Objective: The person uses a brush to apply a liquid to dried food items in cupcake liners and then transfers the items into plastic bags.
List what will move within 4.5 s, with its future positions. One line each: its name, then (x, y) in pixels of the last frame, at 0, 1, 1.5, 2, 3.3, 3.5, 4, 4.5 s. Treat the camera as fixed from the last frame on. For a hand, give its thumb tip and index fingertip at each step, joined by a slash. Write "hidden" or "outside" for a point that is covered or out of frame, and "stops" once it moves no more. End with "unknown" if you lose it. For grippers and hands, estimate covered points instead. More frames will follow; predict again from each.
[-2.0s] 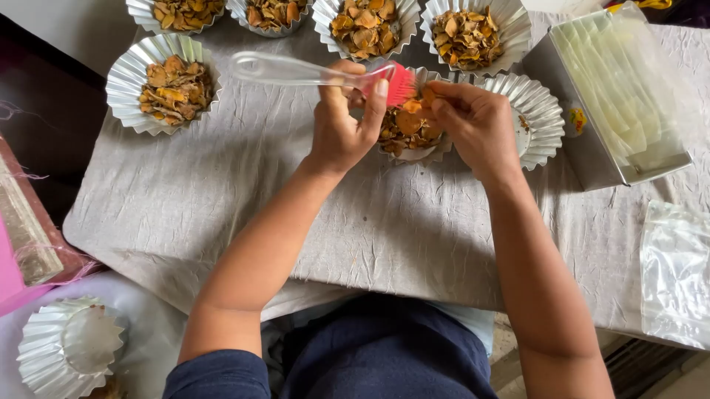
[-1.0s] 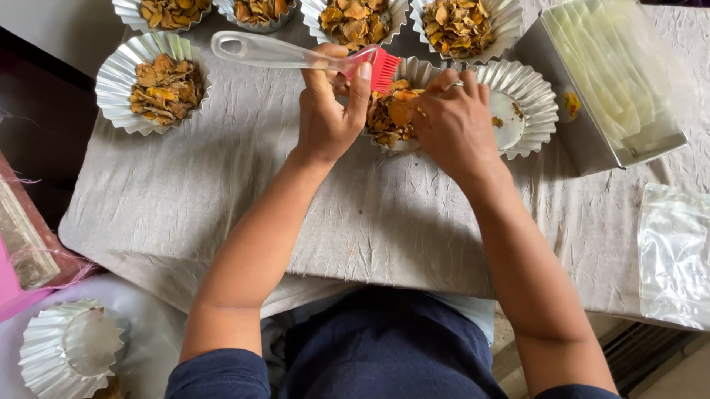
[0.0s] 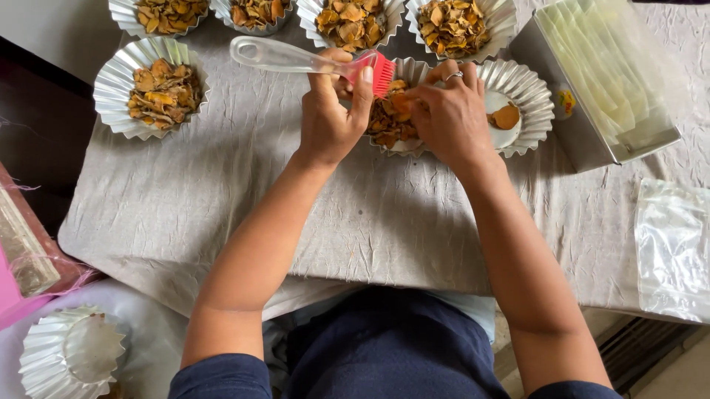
red silicone brush with clear handle: (316, 63) (319, 71) (351, 90) (318, 73) (327, 65) (324, 77) (320, 67) (320, 65)
dried yellow-orange slice: hidden hidden hidden hidden (406, 113) (415, 104) (477, 122) (484, 124)
left hand: (368, 75)/(351, 61) (372, 81)/(355, 65) (397, 97)/(392, 91) (372, 82)/(355, 67) (374, 80)/(361, 66) (382, 87)/(371, 79) (372, 78)/(357, 64) (371, 75)/(356, 63)
right hand: (409, 105)/(405, 97) (420, 108)/(411, 88) (428, 101)/(426, 86) (418, 99)/(414, 79) (408, 115)/(413, 111) (422, 100)/(431, 100) (472, 90)/(497, 83) (396, 117)/(394, 109)

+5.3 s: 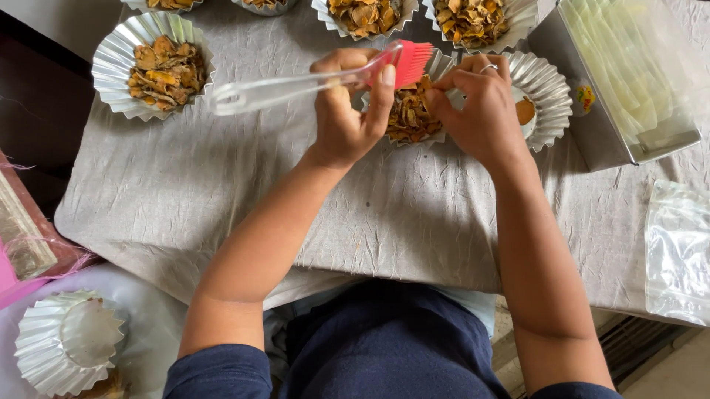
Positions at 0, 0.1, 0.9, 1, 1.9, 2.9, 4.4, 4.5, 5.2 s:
red silicone brush with clear handle: (324, 81) (344, 90) (335, 60) (336, 59) (336, 56) (337, 50) (322, 36) (322, 36) (338, 34)
left hand: (388, 75)/(369, 62) (406, 90)/(394, 72) (388, 69)/(375, 56) (390, 69)/(378, 57) (396, 72)/(375, 56) (391, 65)/(376, 48) (382, 57)/(362, 39) (385, 57)/(365, 43) (395, 67)/(378, 45)
right hand: (430, 95)/(434, 94) (425, 98)/(435, 92) (437, 106)/(427, 99) (423, 106)/(425, 94) (526, 79)/(524, 70) (416, 112)/(410, 106) (409, 107)/(401, 82) (410, 112)/(407, 95) (466, 69)/(464, 63)

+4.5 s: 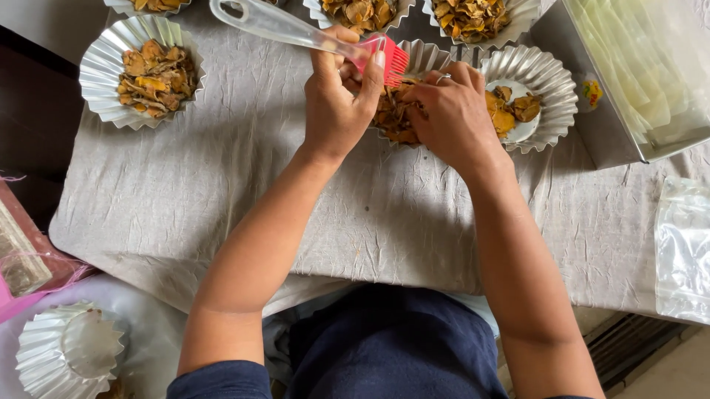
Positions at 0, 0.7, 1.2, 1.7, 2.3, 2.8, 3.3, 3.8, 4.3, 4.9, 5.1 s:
red silicone brush with clear handle: (313, 38) (330, 35) (315, 32) (347, 69) (326, 61) (331, 60) (332, 60) (354, 62) (328, 52) (351, 66) (326, 52)
left hand: (380, 59)/(358, 44) (391, 68)/(372, 46) (381, 56)/(359, 39) (402, 80)/(389, 67) (392, 71)/(373, 58) (397, 74)/(379, 58) (397, 74)/(377, 59) (410, 84)/(398, 67) (394, 69)/(373, 54) (411, 87)/(399, 75) (392, 71)/(373, 53)
right hand: (408, 112)/(405, 95) (466, 68)/(463, 61) (413, 115)/(422, 99) (429, 75)/(437, 69) (428, 110)/(451, 118) (435, 107)/(452, 121) (430, 106)/(446, 108) (454, 70)/(457, 71) (421, 114)/(432, 107) (434, 86)/(443, 78) (496, 77)/(520, 84)

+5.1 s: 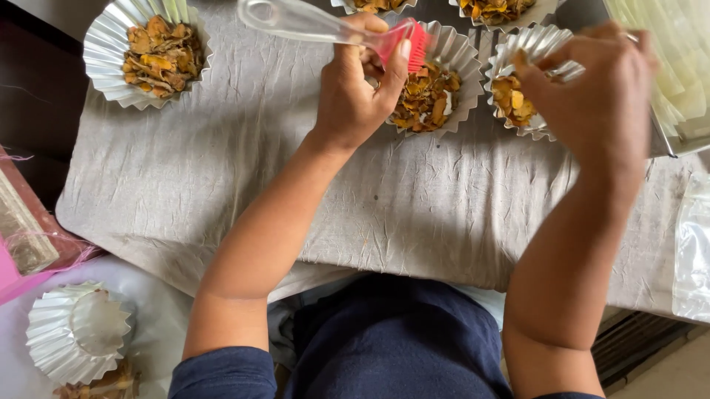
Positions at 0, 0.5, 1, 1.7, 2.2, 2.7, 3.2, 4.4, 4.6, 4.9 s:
red silicone brush with clear handle: (337, 31) (311, 26) (321, 25) (333, 19) (340, 12) (328, 10) (314, 26) (334, 14) (339, 14) (335, 22)
curled dried brown slice: hidden hidden (426, 93) (461, 36) hidden hidden hidden hidden hidden hidden
left hand: (406, 53)/(387, 34) (389, 39)/(363, 20) (396, 41)/(371, 26) (398, 37)/(374, 22) (394, 37)/(374, 20) (391, 31)/(369, 17) (396, 41)/(370, 27) (397, 38)/(377, 22) (400, 37)/(379, 22) (410, 50)/(389, 33)
right hand: (517, 63)/(542, 71) (393, 118)/(392, 61) (414, 97)/(413, 75) (462, 39)/(462, 37) (534, 84)/(547, 68) (423, 83)/(443, 78) (439, 59)/(441, 56) (417, 103)/(414, 103) (436, 95)/(433, 110) (450, 59)/(457, 34)

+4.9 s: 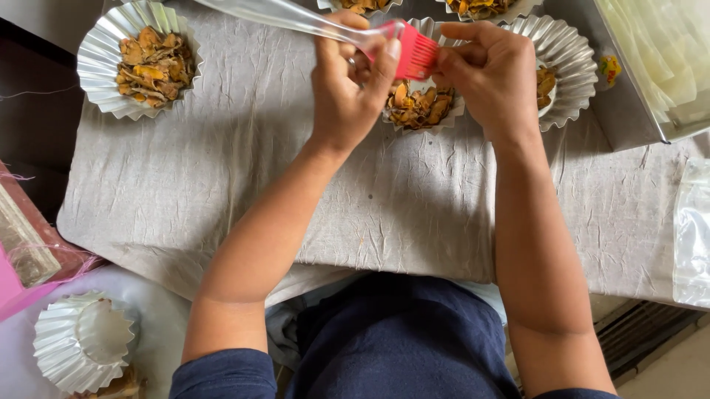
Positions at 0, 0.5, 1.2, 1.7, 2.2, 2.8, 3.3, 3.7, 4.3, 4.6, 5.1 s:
red silicone brush with clear handle: (316, 24) (316, 21) (315, 18) (322, 29) (322, 37) (295, 25) (299, 16) (326, 30) (303, 28) (299, 26) (294, 28)
small bunch of dried slices: hidden hidden (420, 61) (441, 49) (443, 66) hidden hidden hidden hidden hidden hidden
left hand: (392, 49)/(371, 33) (379, 39)/(358, 25) (380, 40)/(360, 24) (389, 49)/(366, 30) (394, 53)/(372, 36) (373, 36)/(346, 23) (373, 32)/(347, 19) (393, 53)/(371, 36) (378, 41)/(353, 25) (376, 38)/(349, 23) (375, 40)/(346, 26)
right hand: (435, 55)/(440, 31) (472, 60)/(491, 36) (424, 61)/(419, 48) (452, 38)/(445, 19) (443, 50)/(431, 21) (501, 40)/(504, 31) (407, 92)/(400, 91) (431, 71)/(435, 56) (457, 65)/(444, 55) (394, 112)/(383, 78) (416, 83)/(415, 68)

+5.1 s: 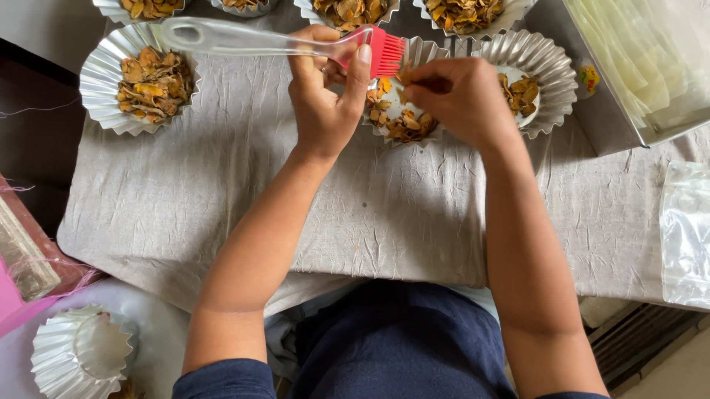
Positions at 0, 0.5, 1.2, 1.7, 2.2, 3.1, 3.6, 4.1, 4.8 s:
red silicone brush with clear handle: (288, 44) (308, 31) (337, 42) (309, 38) (301, 40) (332, 41) (307, 36) (320, 36) (322, 33)
small dried slice: (404, 78) (487, 58) hidden hidden hidden hidden hidden hidden hidden
thin dried brown slice: hidden hidden hidden hidden (415, 75) (500, 85) hidden hidden hidden
dried orange slice: hidden hidden hidden hidden hidden hidden hidden (411, 99) (468, 84)
left hand: (365, 54)/(337, 42) (372, 55)/(354, 40) (392, 70)/(387, 59) (371, 55)/(354, 41) (368, 53)/(354, 43) (378, 65)/(371, 55) (366, 58)/(351, 42) (373, 55)/(361, 47) (368, 52)/(357, 41)
right hand: (406, 94)/(405, 79) (489, 65)/(492, 48) (441, 70)/(443, 53) (403, 113)/(402, 89) (414, 72)/(413, 64) (508, 90)/(508, 86) (395, 106)/(408, 80) (403, 105)/(406, 95) (469, 60)/(477, 47)

